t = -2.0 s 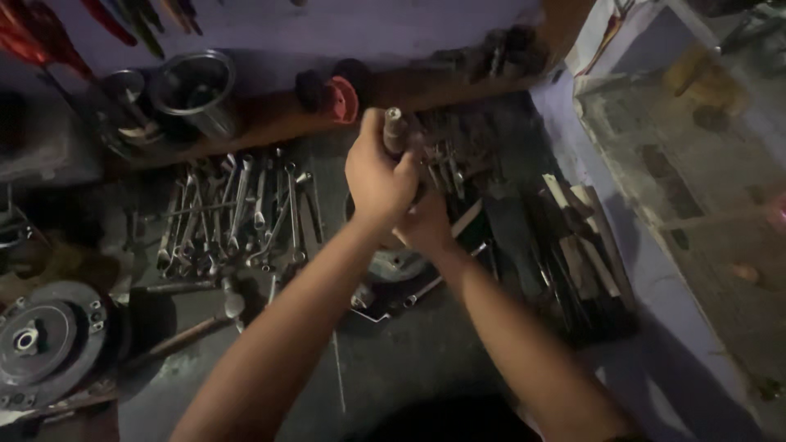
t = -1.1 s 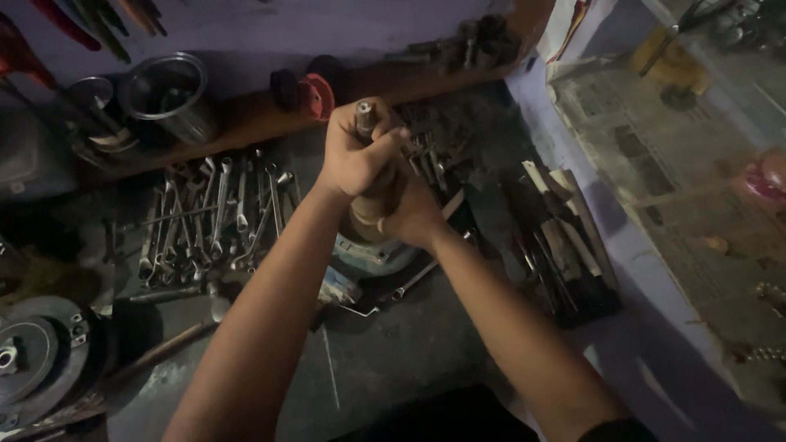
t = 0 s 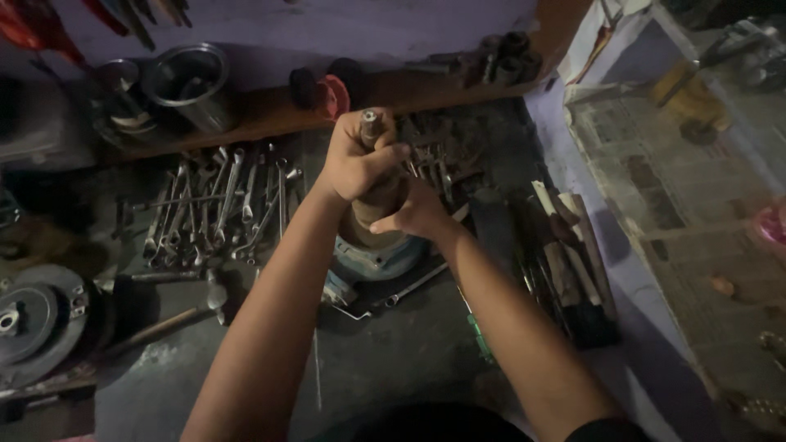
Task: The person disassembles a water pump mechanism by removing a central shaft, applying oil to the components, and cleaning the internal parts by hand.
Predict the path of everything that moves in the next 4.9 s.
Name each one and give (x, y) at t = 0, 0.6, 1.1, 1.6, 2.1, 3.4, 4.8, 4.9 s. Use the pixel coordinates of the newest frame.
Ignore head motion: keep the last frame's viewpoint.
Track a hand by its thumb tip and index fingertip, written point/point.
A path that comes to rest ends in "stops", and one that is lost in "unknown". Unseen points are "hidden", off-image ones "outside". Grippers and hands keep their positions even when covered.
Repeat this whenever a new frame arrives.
left hand: (404, 150)/(374, 151) (392, 127)/(374, 141) (393, 125)/(388, 145) (396, 125)/(379, 159) (409, 111)/(391, 140) (407, 150)/(397, 165) (387, 117)/(376, 145) (387, 109)/(379, 140)
right hand: (373, 230)/(381, 181) (403, 174)/(382, 148) (417, 158)/(398, 149) (408, 132)/(380, 134) (394, 142)/(377, 131) (386, 140)/(378, 154) (422, 167)/(386, 149) (412, 166)/(381, 160)

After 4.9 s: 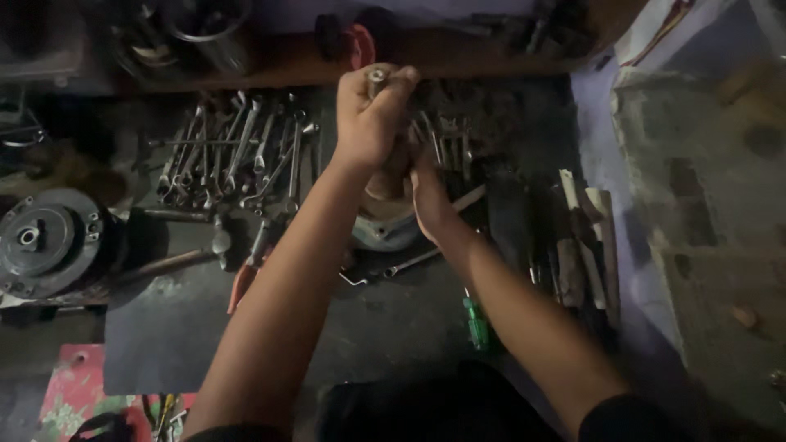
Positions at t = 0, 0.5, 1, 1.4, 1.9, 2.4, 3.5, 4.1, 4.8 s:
blue water pump assembly with metal shaft: (387, 184) (376, 189) (378, 195) (371, 192) (364, 195) (366, 187) (362, 188) (359, 191) (356, 190)
left hand: (408, 78)/(395, 111) (398, 69)/(382, 107) (420, 83)/(400, 116) (418, 115)/(400, 131) (407, 113)/(376, 128) (405, 98)/(379, 118) (397, 99)/(376, 116) (400, 102)/(376, 119) (404, 102)/(376, 119)
right hand: (429, 143)/(400, 131) (418, 177)/(403, 145) (435, 178)/(415, 146) (360, 211)/(395, 146) (382, 229)/(408, 150) (366, 232)/(395, 130) (389, 200)/(385, 161) (393, 192)/(393, 156) (402, 181)/(407, 155)

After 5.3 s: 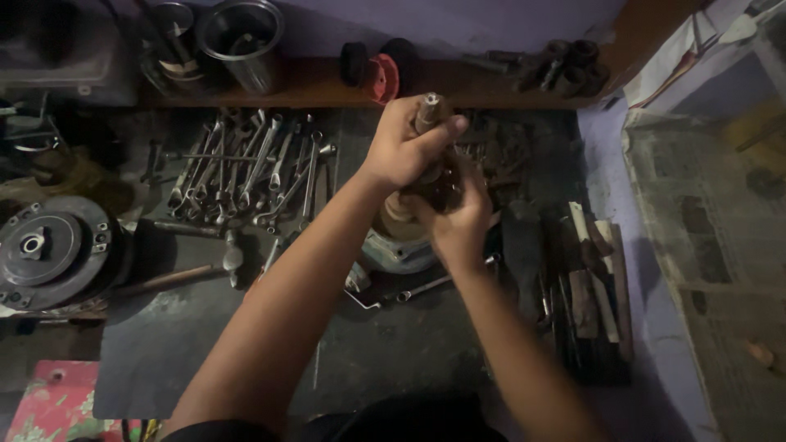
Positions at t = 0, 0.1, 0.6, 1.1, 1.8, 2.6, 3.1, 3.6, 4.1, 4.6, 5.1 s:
left hand: (460, 124)/(439, 139) (460, 125)/(435, 140) (459, 124)/(432, 139) (459, 122)/(437, 136) (456, 111)/(436, 129) (441, 161)/(444, 144) (440, 151)/(441, 137) (443, 154)/(439, 140) (438, 151)/(435, 134) (440, 145)/(433, 124) (439, 144)/(428, 126)
right hand: (403, 197)/(442, 154) (404, 197)/(437, 157) (413, 200)/(433, 165) (414, 195)/(485, 130) (406, 192)/(466, 125) (410, 201)/(456, 143) (416, 192)/(451, 146) (420, 195)/(467, 125) (411, 192)/(449, 129) (408, 183)/(462, 110) (410, 191)/(455, 113)

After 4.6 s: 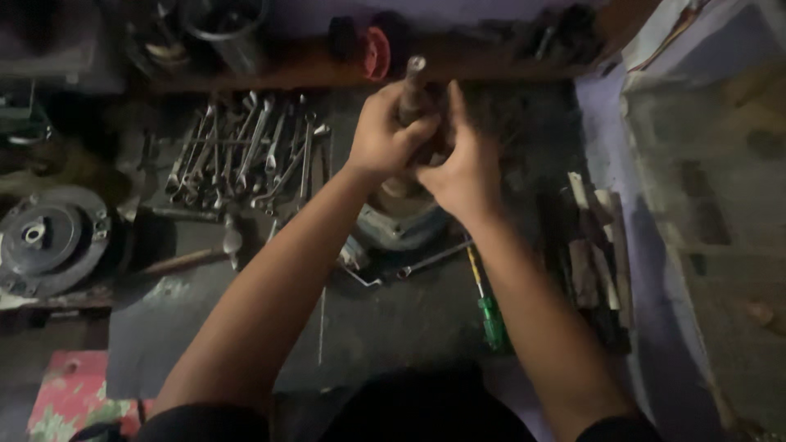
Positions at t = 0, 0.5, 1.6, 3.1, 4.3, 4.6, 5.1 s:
left hand: (431, 124)/(423, 101) (430, 122)/(419, 104) (430, 129)/(415, 113) (348, 154)/(331, 153) (371, 138)/(407, 128) (358, 168)/(381, 138) (354, 139)/(399, 121)
right hand: (401, 164)/(452, 85) (403, 173)/(445, 89) (404, 188)/(423, 139) (396, 28)/(401, 81) (378, 59)/(403, 82) (390, 65)/(399, 81) (365, 60)/(390, 81)

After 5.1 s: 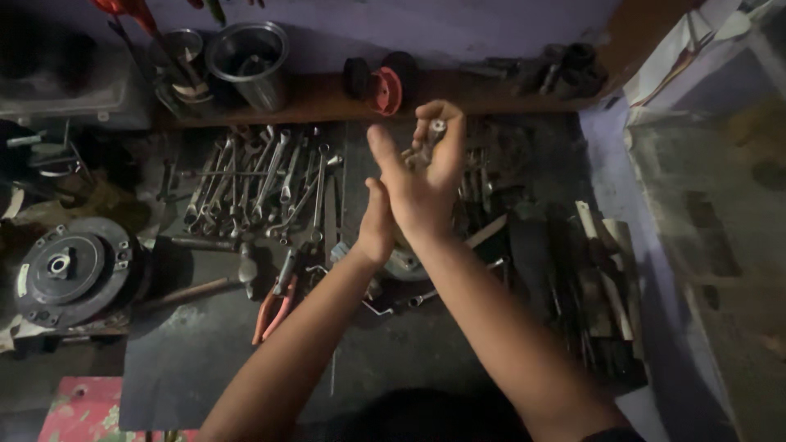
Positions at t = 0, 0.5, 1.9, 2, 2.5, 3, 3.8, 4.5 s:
left hand: (366, 178)/(409, 158) (373, 171)/(417, 160) (369, 168)/(406, 155) (364, 169)/(405, 145) (375, 187)/(399, 157) (372, 179)/(412, 172) (407, 220)/(396, 163) (450, 266)/(382, 178)
right hand: (379, 115)/(403, 132) (378, 120)/(409, 151) (375, 140)/(422, 132) (387, 146)/(417, 136) (395, 151)/(439, 127) (380, 144)/(417, 139) (391, 107)/(425, 132) (388, 106)/(421, 130)

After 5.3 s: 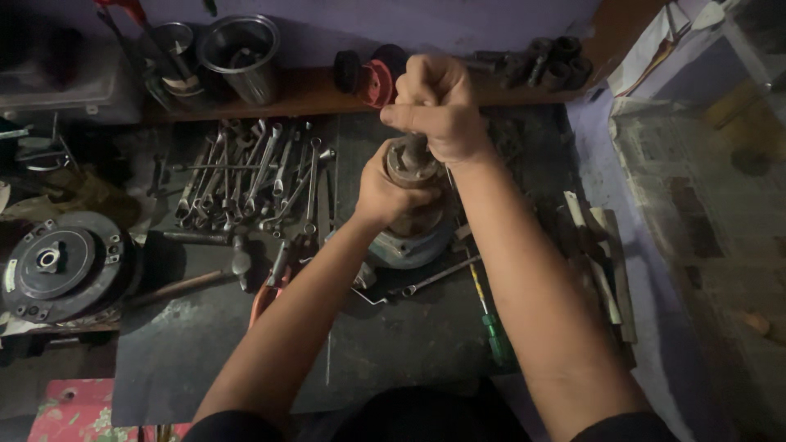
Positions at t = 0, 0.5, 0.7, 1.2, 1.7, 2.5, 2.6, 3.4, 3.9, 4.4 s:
left hand: (438, 194)/(420, 145) (436, 192)/(416, 142) (436, 192)/(415, 143) (436, 194)/(418, 149) (432, 205)/(412, 152) (449, 227)/(379, 158) (441, 211)/(380, 157) (451, 219)/(381, 156) (455, 226)/(382, 154) (380, 198)/(388, 183)
right hand: (392, 115)/(442, 106) (388, 108)/(436, 107) (389, 108)/(436, 108) (391, 105)/(436, 109) (392, 105)/(437, 109) (397, 99)/(444, 105) (395, 101)/(439, 108) (394, 97)/(441, 107) (399, 97)/(445, 107) (401, 107)/(446, 112)

